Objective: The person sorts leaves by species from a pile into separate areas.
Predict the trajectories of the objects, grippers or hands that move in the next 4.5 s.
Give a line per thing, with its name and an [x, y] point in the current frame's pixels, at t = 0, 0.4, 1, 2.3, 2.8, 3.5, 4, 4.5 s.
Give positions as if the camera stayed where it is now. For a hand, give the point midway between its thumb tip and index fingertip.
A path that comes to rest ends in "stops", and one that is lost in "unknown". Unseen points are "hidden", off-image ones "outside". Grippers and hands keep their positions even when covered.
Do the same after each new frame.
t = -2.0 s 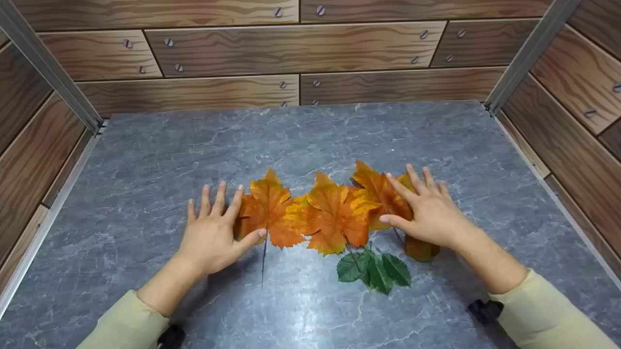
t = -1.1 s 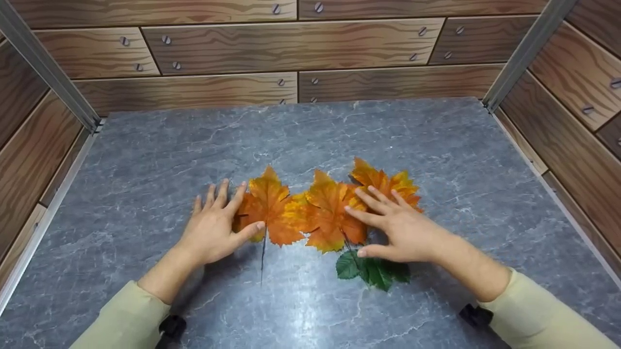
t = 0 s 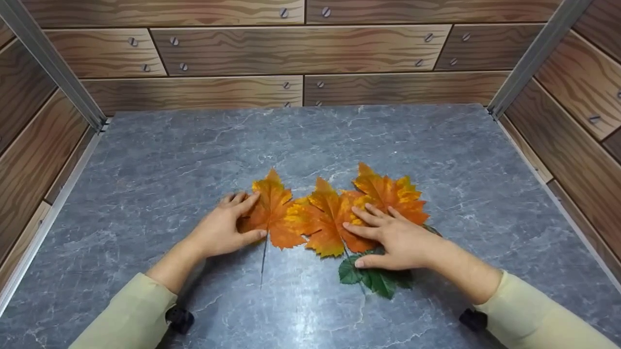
orange maple leaf: [272, 210] [273, 208] [273, 205] [257, 189] [212, 155] [191, 150] [194, 156] [200, 159]
left hand: [273, 214] [273, 213] [271, 209] [255, 197] [215, 166] [192, 158] [194, 164] [198, 168]

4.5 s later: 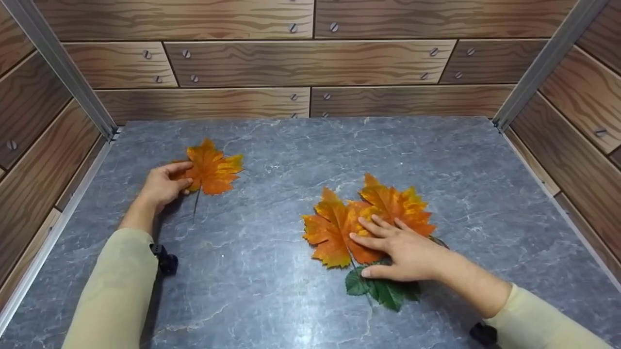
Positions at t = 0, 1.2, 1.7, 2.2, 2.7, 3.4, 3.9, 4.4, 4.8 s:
orange maple leaf: [336, 229] [336, 229] [336, 229] [336, 229] [336, 229] [340, 226] [338, 223] [324, 218] [299, 204]
left hand: [206, 177] [224, 170] [270, 189] [295, 207] [316, 215] [333, 221] [342, 223] [325, 219] [300, 207]

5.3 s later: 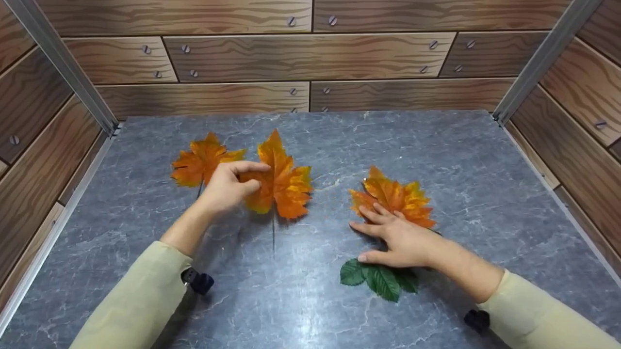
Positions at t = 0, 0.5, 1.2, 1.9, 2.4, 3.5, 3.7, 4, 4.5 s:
orange maple leaf: [277, 178] [265, 156] [267, 158] [279, 159] stops
left hand: [276, 181] [267, 159] [263, 153] [274, 159] [273, 156] [298, 199] unknown

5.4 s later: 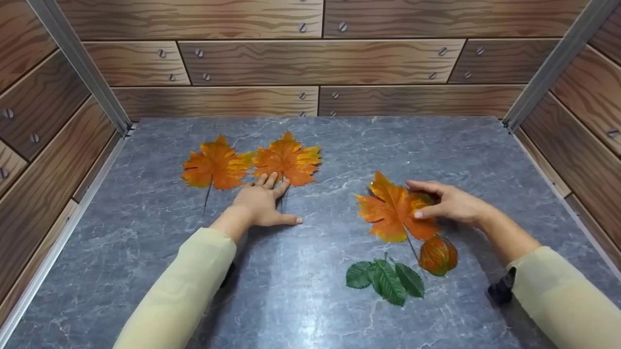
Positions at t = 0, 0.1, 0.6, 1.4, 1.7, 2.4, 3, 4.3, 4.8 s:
orange maple leaf: [396, 208] [396, 209] [396, 208] [392, 207] [391, 205] [409, 178] [396, 149] [362, 156] [369, 160]
right hand: [416, 202] [415, 204] [412, 210] [410, 212] [409, 210] [431, 177] [417, 147] [384, 160] [391, 166]

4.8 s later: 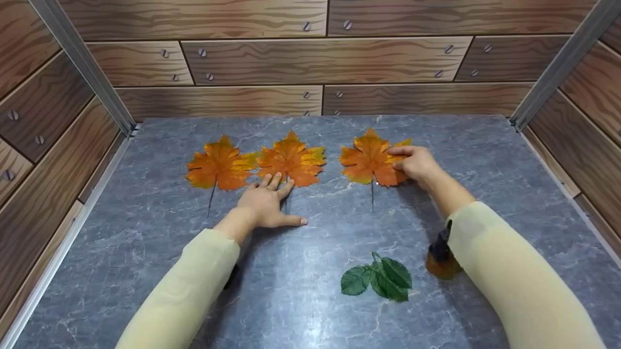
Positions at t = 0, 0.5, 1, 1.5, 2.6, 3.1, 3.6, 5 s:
small orange-green oval leaf: [444, 259] [444, 259] [444, 259] [444, 259] [440, 258] [432, 214] [433, 187] [430, 188]
right hand: [396, 165] [391, 169] [398, 172] [421, 186] [436, 252] [435, 209] [437, 181] [439, 180]

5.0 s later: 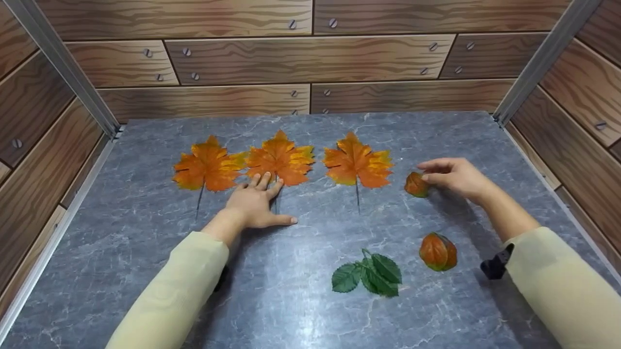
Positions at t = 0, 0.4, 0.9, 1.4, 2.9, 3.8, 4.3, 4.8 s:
small orange-green oval leaf: [437, 251] [437, 251] [437, 251] [436, 252] [442, 191] [442, 180] [439, 182] [438, 184]
right hand: [426, 176] [441, 176] [441, 215] [437, 243] [445, 186] [446, 178] [442, 180] [444, 183]

